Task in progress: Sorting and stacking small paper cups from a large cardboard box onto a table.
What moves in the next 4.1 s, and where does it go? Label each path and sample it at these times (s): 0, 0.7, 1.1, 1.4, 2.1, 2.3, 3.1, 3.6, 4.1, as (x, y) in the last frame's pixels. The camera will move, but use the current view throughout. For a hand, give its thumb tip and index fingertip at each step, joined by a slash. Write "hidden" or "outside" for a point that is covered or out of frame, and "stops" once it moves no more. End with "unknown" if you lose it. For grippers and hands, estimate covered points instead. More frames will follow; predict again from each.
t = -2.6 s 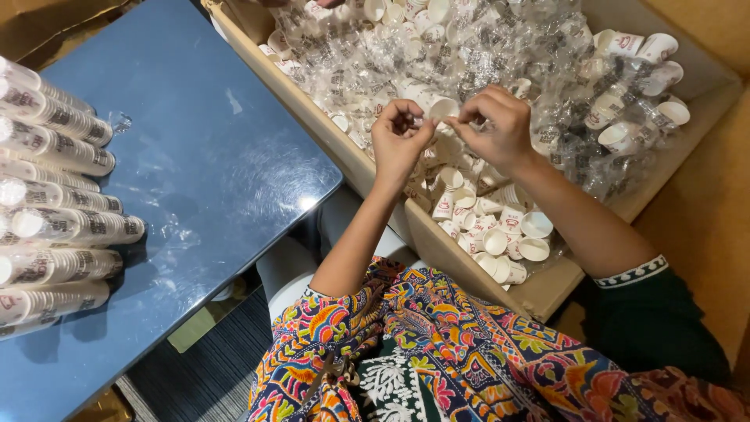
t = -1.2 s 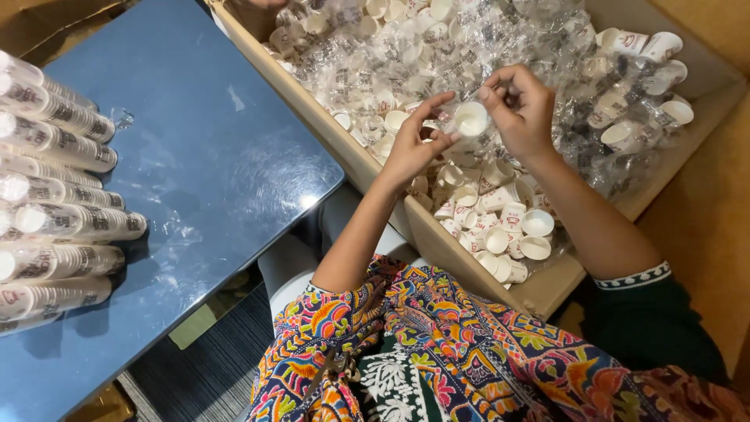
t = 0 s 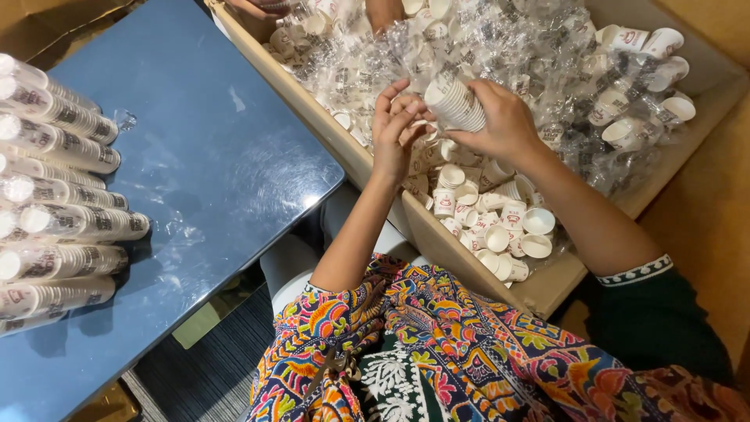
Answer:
plastic-wrapped stack of paper cups: (457, 105) (450, 112) (456, 104) (451, 101) (451, 94) (452, 92) (456, 116) (476, 124) (476, 135)
left hand: (420, 107)/(411, 83) (419, 100)/(425, 91) (439, 116)/(430, 80) (447, 112)/(415, 77) (426, 107)/(424, 94) (432, 110)/(425, 96) (397, 100)/(389, 81) (434, 117)/(437, 104) (441, 135)/(437, 130)
right hand: (447, 141)/(458, 86) (455, 143)/(465, 81) (447, 131)/(477, 69) (456, 131)/(479, 65) (475, 105)/(478, 64) (470, 103)/(482, 56) (468, 133)/(468, 72) (492, 138)/(480, 89) (492, 148)/(473, 98)

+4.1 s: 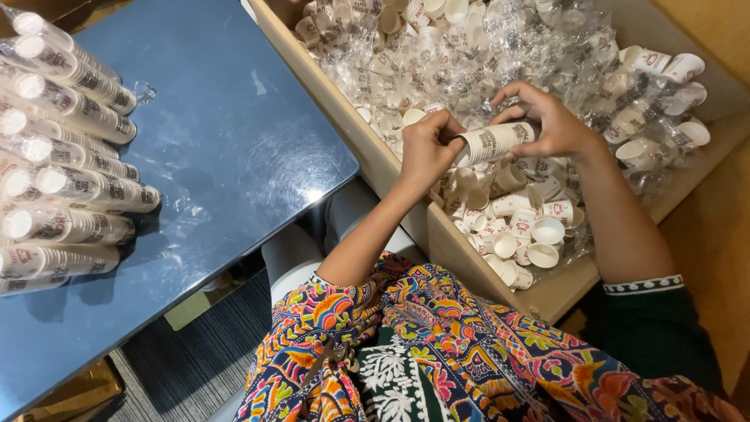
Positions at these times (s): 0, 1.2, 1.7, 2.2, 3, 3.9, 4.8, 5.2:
plastic-wrapped stack of paper cups: (495, 141) (315, 102) outside (5, 292) hidden hidden hidden hidden
small white paper cup: hidden hidden hidden hidden hidden (523, 143) (515, 100) (510, 103)
left hand: (460, 138)/(457, 132) (295, 112)/(314, 103) (12, 299)/outside (45, 316)/outside (470, 76)/(470, 35) (456, 133)/(457, 128) (501, 134)/(491, 106) (499, 124)/(498, 85)
right hand: (508, 155)/(495, 104) (533, 114)/(568, 64) (567, 103)/(571, 99) (528, 118)/(541, 82) (457, 166)/(453, 146) (523, 150)/(517, 139) (516, 108)/(520, 84) (507, 117)/(508, 92)

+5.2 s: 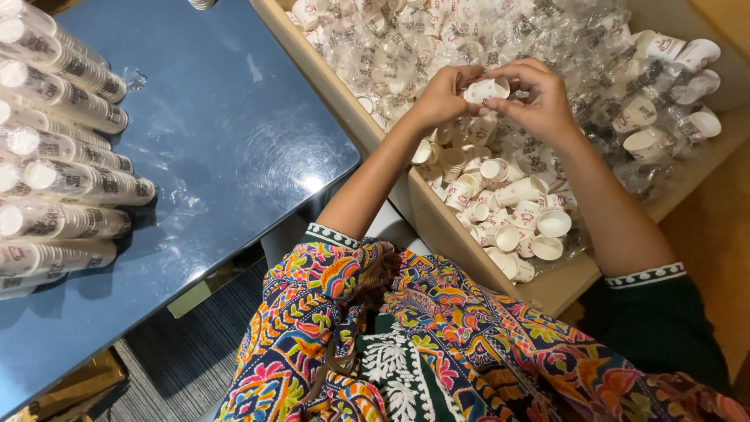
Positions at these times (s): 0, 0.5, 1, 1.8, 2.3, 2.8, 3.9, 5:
unwrapped stack of white paper cups: (480, 93) (476, 56) (483, 106) (481, 114) (471, 100) (449, 87) (438, 104) (447, 96)
left hand: (484, 111)/(484, 70) (476, 71)/(472, 56) (473, 104)/(474, 93) (479, 122)/(478, 103) (470, 110)/(465, 88) (447, 96)/(441, 80) (420, 101)/(422, 86) (445, 94)/(442, 85)
right hand: (490, 104)/(491, 77) (504, 81)/(509, 70) (447, 146)/(446, 135) (498, 108)/(497, 95) (497, 94)/(508, 86) (485, 103)/(475, 92) (453, 142)/(444, 118) (485, 80)/(464, 69)

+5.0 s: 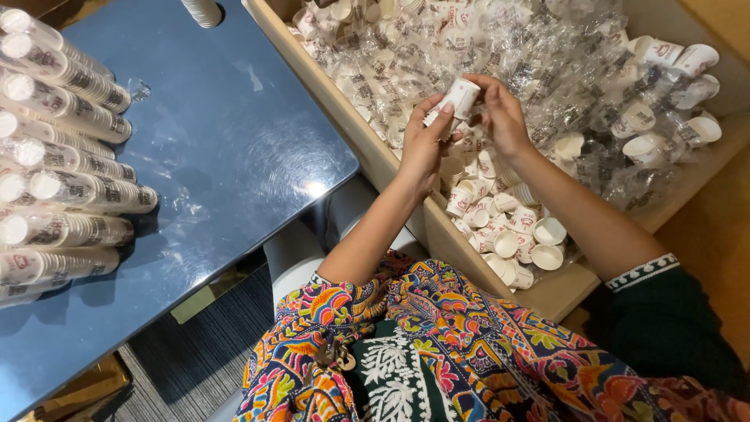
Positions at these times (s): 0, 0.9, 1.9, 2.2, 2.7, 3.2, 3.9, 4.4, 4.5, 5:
unwrapped stack of white paper cups: (448, 107) (447, 119) (442, 108) (458, 113) (466, 125) (460, 120) (452, 104) (453, 105) (453, 105) (461, 113)
left hand: (445, 105)/(442, 96) (429, 114)/(436, 101) (440, 104)/(435, 94) (454, 111)/(449, 99) (471, 127)/(465, 112) (466, 121)/(455, 109) (460, 109)/(453, 89) (460, 111)/(452, 91) (460, 111)/(454, 90) (467, 121)/(460, 99)
right hand: (485, 91)/(464, 80) (460, 148)/(460, 130) (473, 113)/(462, 111) (458, 167)/(460, 153) (478, 121)/(482, 111) (484, 113)/(493, 106) (500, 84)/(500, 70) (452, 174)/(462, 147) (451, 175)/(461, 154) (479, 131)/(481, 104)

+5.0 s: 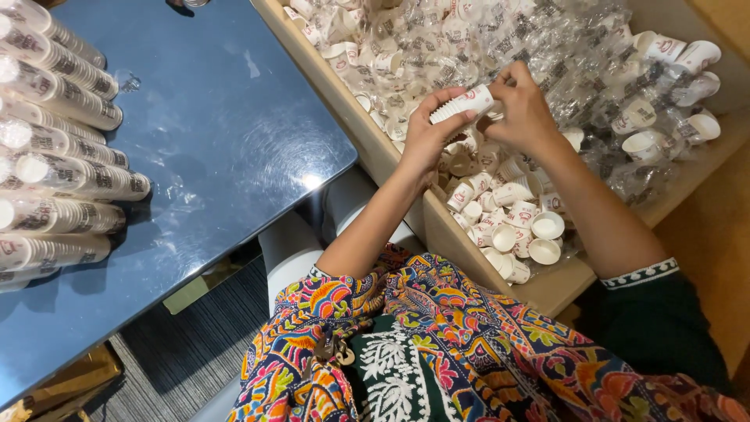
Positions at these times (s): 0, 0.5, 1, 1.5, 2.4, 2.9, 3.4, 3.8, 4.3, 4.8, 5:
unwrapped stack of white paper cups: (462, 105) (459, 102) (459, 106) (467, 126) (469, 103) (467, 105) (475, 110) stops
small white paper cup: hidden (484, 80) (492, 108) hidden hidden hidden hidden hidden hidden hidden hidden
small white paper cup: hidden hidden hidden hidden hidden hidden hidden hidden hidden (526, 50) (509, 62)
left hand: (469, 113)/(462, 90) (467, 107)/(460, 84) (472, 109)/(464, 86) (483, 137)/(478, 114) (476, 109)/(475, 97) (457, 97)/(460, 90) (471, 101)/(477, 100) (462, 100)/(467, 93) (463, 99)/(467, 94) (469, 102)/(471, 96) (469, 101)/(470, 95)
right hand: (479, 124)/(482, 96) (490, 102)/(497, 93) (480, 108)/(486, 95) (486, 136)/(487, 73) (529, 59)/(506, 57) (486, 155)/(477, 138) (489, 94)/(482, 74) (465, 143)/(462, 133) (476, 130)/(475, 115) (530, 57)/(539, 38) (520, 65)/(529, 49)

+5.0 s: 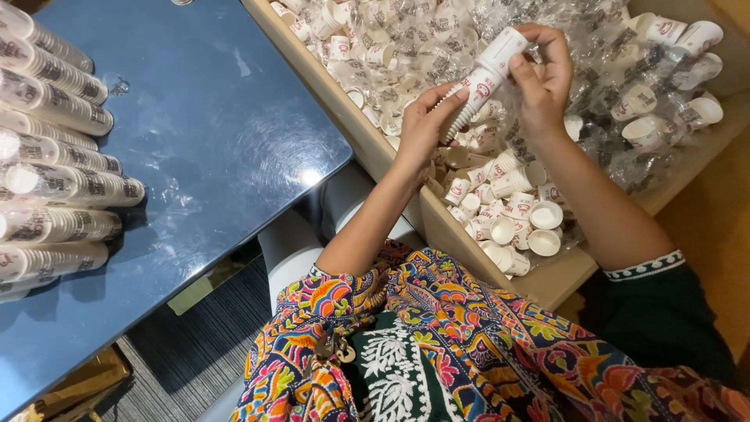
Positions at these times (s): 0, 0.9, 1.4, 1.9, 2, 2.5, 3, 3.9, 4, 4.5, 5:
unwrapped stack of white paper cups: (469, 101) (456, 93) (460, 96) (463, 97) (467, 101) (475, 108) (468, 101) (467, 102) (467, 101) (479, 114) (479, 115)
small white paper cup: hidden hidden hidden (513, 65) (521, 51) (499, 72) hidden hidden hidden hidden hidden
left hand: (462, 93)/(464, 87) (449, 84)/(462, 81) (455, 86)/(466, 79) (462, 92)/(471, 88) (469, 97)/(475, 94) (473, 102)/(473, 87) (463, 93)/(467, 77) (466, 93)/(470, 77) (464, 95)/(469, 78) (480, 110)/(485, 98) (485, 116)/(487, 100)
right hand: (514, 54)/(523, 37) (445, 154)/(443, 140) (452, 139)/(452, 120) (505, 73)/(512, 46) (523, 49)/(528, 28) (503, 69)/(510, 63) (447, 164)/(455, 154) (463, 126)/(466, 113) (476, 124)/(479, 114) (503, 77)/(503, 69) (509, 85)/(499, 77)

